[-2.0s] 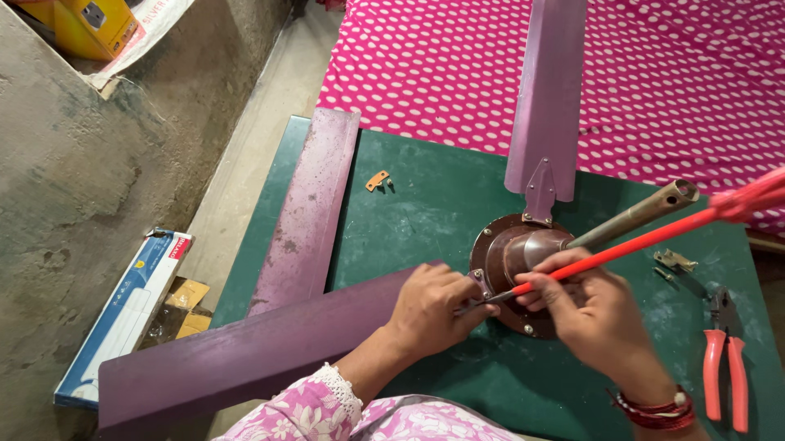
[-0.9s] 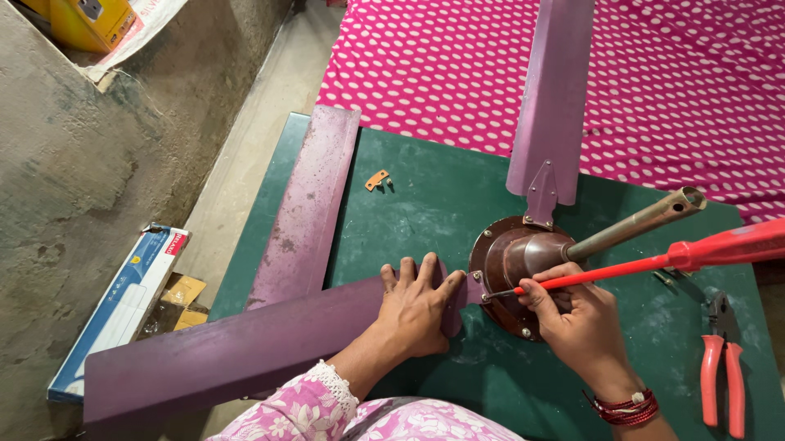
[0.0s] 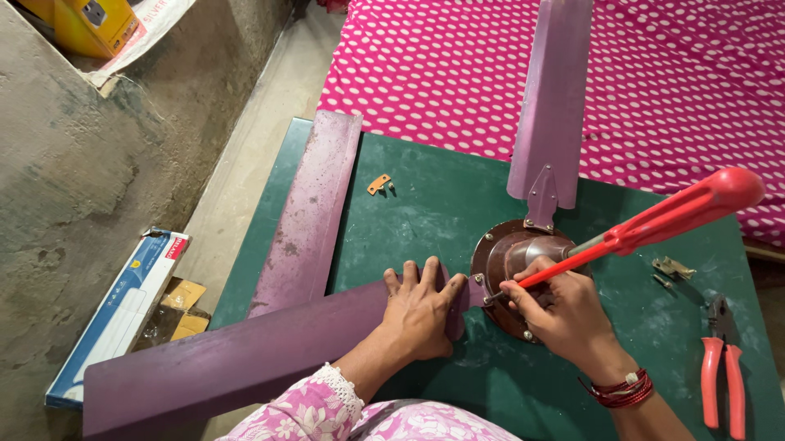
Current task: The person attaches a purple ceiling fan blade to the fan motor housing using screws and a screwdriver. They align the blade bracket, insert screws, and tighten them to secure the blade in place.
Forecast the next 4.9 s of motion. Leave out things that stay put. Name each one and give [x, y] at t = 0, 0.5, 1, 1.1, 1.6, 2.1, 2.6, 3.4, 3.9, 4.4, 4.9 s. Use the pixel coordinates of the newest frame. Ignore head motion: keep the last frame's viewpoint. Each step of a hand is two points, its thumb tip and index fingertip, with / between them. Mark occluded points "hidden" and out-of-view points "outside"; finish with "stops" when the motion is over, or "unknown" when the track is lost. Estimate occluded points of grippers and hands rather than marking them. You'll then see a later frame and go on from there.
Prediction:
red screwdriver: [626, 238] [644, 236] [626, 227] [629, 230] [638, 230] [657, 236] [651, 262] [652, 271] [627, 244] [629, 237] [624, 245]
right hand: [509, 286]/[516, 283] [513, 288]/[517, 283] [515, 288]/[508, 278] [509, 286]/[508, 277] [517, 289]/[508, 279] [517, 283]/[521, 282] [513, 298]/[517, 292] [521, 303]/[514, 290] [503, 292]/[508, 286] [508, 294]/[502, 285] [502, 295]/[499, 286]

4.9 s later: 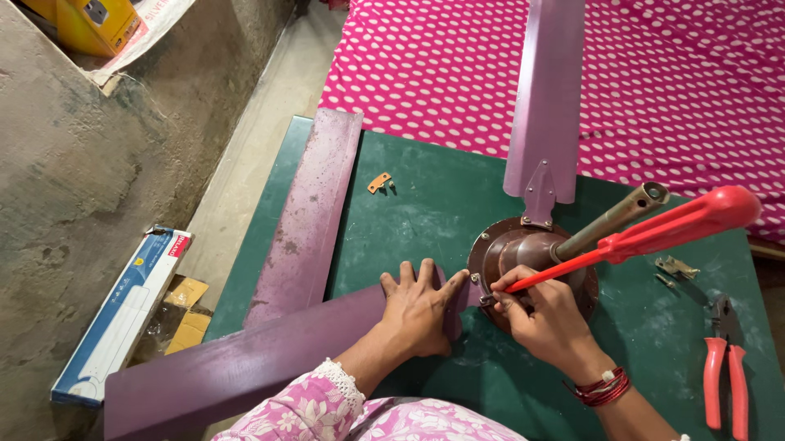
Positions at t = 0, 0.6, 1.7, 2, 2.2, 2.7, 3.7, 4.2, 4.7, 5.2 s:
red screwdriver: [623, 245] [634, 245] [617, 258] [619, 247] [642, 259] [662, 289] [660, 305] [659, 305] [659, 310] [647, 294]
purple fan blade: [280, 358] [273, 353] [265, 351] [270, 353] [271, 341] [280, 271] [309, 219] [278, 291] [274, 298] [273, 299]
left hand: [441, 353]/[466, 271] [440, 356]/[467, 272] [437, 350]/[463, 271] [438, 350]/[463, 269] [442, 347]/[466, 267] [423, 323]/[459, 249] [436, 303]/[457, 217] [436, 340]/[457, 250] [431, 331]/[462, 262] [431, 329]/[461, 262]
right hand: [501, 295]/[498, 286] [500, 290]/[500, 287] [512, 289]/[515, 287] [517, 285]/[519, 281] [529, 283]/[531, 282] [550, 287]/[549, 282] [553, 285]/[555, 283] [556, 302]/[562, 301] [555, 307]/[556, 305] [541, 301]/[538, 293]

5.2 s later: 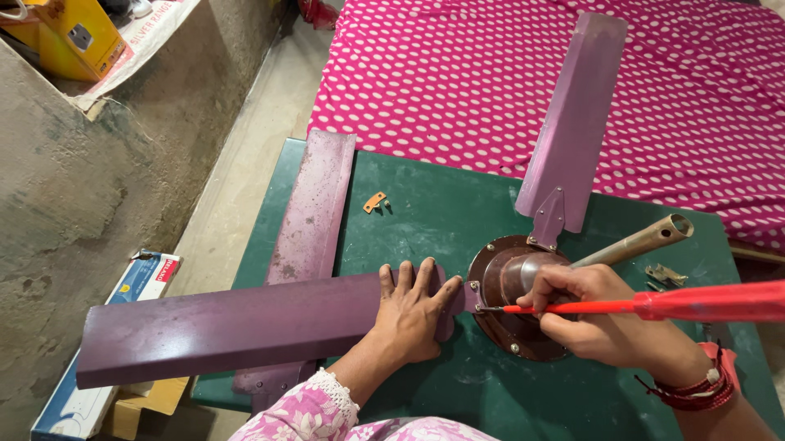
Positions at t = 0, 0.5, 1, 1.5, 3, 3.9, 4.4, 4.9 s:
red screwdriver: [648, 305] [614, 267] [582, 247] [563, 239] [565, 255] [571, 253] [583, 246] [590, 249]
right hand: [543, 316]/[540, 308] [531, 303]/[523, 292] [513, 298]/[502, 285] [500, 296]/[496, 281] [498, 299]/[491, 284] [494, 297]/[494, 288] [521, 292]/[508, 282] [529, 290]/[515, 277]

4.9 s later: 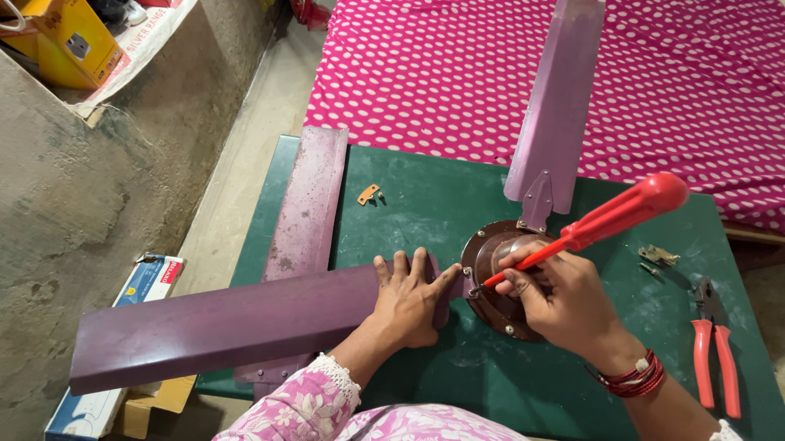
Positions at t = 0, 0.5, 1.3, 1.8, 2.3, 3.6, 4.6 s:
red screwdriver: [581, 233] [605, 239] [623, 213] [618, 212] [582, 206] [657, 329] [729, 254]
purple fan blade: [260, 322] [259, 328] [267, 354] [267, 354] [264, 354] [272, 278] [362, 156]
left hand: [427, 334]/[458, 265] [428, 333]/[457, 264] [433, 348]/[449, 272] [433, 350]/[449, 273] [431, 349]/[447, 275] [416, 322]/[445, 257] [534, 324]/[488, 241]
right hand: [523, 276]/[509, 263] [524, 275]/[519, 263] [535, 250]/[534, 243] [532, 252]/[532, 243] [512, 264]/[497, 253] [603, 317]/[602, 306] [663, 282]/[658, 270]

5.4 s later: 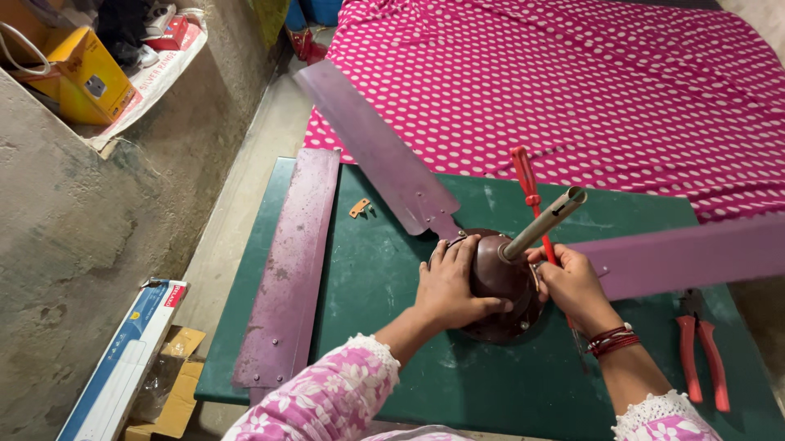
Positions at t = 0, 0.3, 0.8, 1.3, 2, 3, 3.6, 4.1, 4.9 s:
red screwdriver: [543, 235] [540, 234] [539, 232] [544, 251] [556, 274] [617, 270] [679, 297] [608, 282] [570, 295]
brown ceiling fan motor with downrod: [494, 278] [489, 276] [485, 272] [483, 274] [482, 282] [514, 276] [504, 276] stops
purple fan blade: [380, 153] [415, 134] [431, 126] [486, 128] [511, 133] [549, 138] [539, 133] stops
purple fan blade with rust spots: [292, 267] [292, 267] [292, 267] [292, 267] [292, 267] [292, 267] [292, 267] [277, 271] [241, 241]
left hand: [506, 312]/[473, 234] [494, 315]/[456, 227] [501, 333]/[443, 243] [474, 327]/[452, 233] [432, 276]/[432, 259] [464, 272]/[446, 262] [488, 409]/[494, 335] [332, 292]/[260, 255] [243, 232]/[240, 240]
right hand: [540, 264]/[530, 260] [526, 250]/[522, 252] [522, 247]/[519, 249] [524, 259]/[523, 263] [540, 276]/[533, 274] [601, 263]/[593, 264] [704, 270]/[670, 268] [609, 275]/[586, 276] [576, 285]/[557, 294]

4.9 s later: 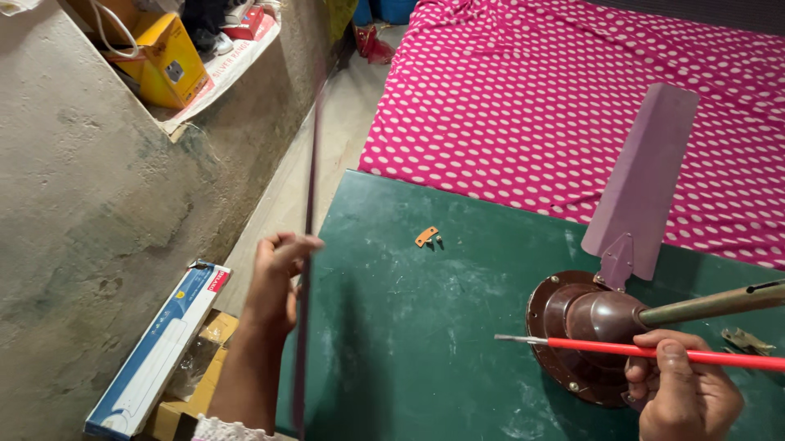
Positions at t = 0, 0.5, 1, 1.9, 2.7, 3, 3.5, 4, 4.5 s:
red screwdriver: [656, 353] [694, 356] [714, 350] [696, 356] [718, 377] [724, 375] [729, 361] [709, 363] [707, 372]
purple fan blade with rust spots: [308, 245] [271, 265] [312, 353] [343, 371] [305, 349] [307, 355] [340, 337] [342, 336] [345, 342]
left hand: [312, 237]/[302, 240] [291, 289]/[282, 263] [333, 353]/[335, 344] [407, 427]/[389, 313] [271, 394]/[291, 302] [291, 400]/[305, 306] [329, 379]/[338, 288] [517, 379]/[522, 292] [498, 301]/[491, 261]
right hand: [666, 344]/[638, 348] [713, 346]/[682, 355] [696, 340]/[669, 334] [668, 347]/[644, 344] [678, 365]/[651, 366] [690, 363]/[662, 364] [665, 343]/[648, 343] [655, 344]/[646, 346] [657, 350]/[647, 350]

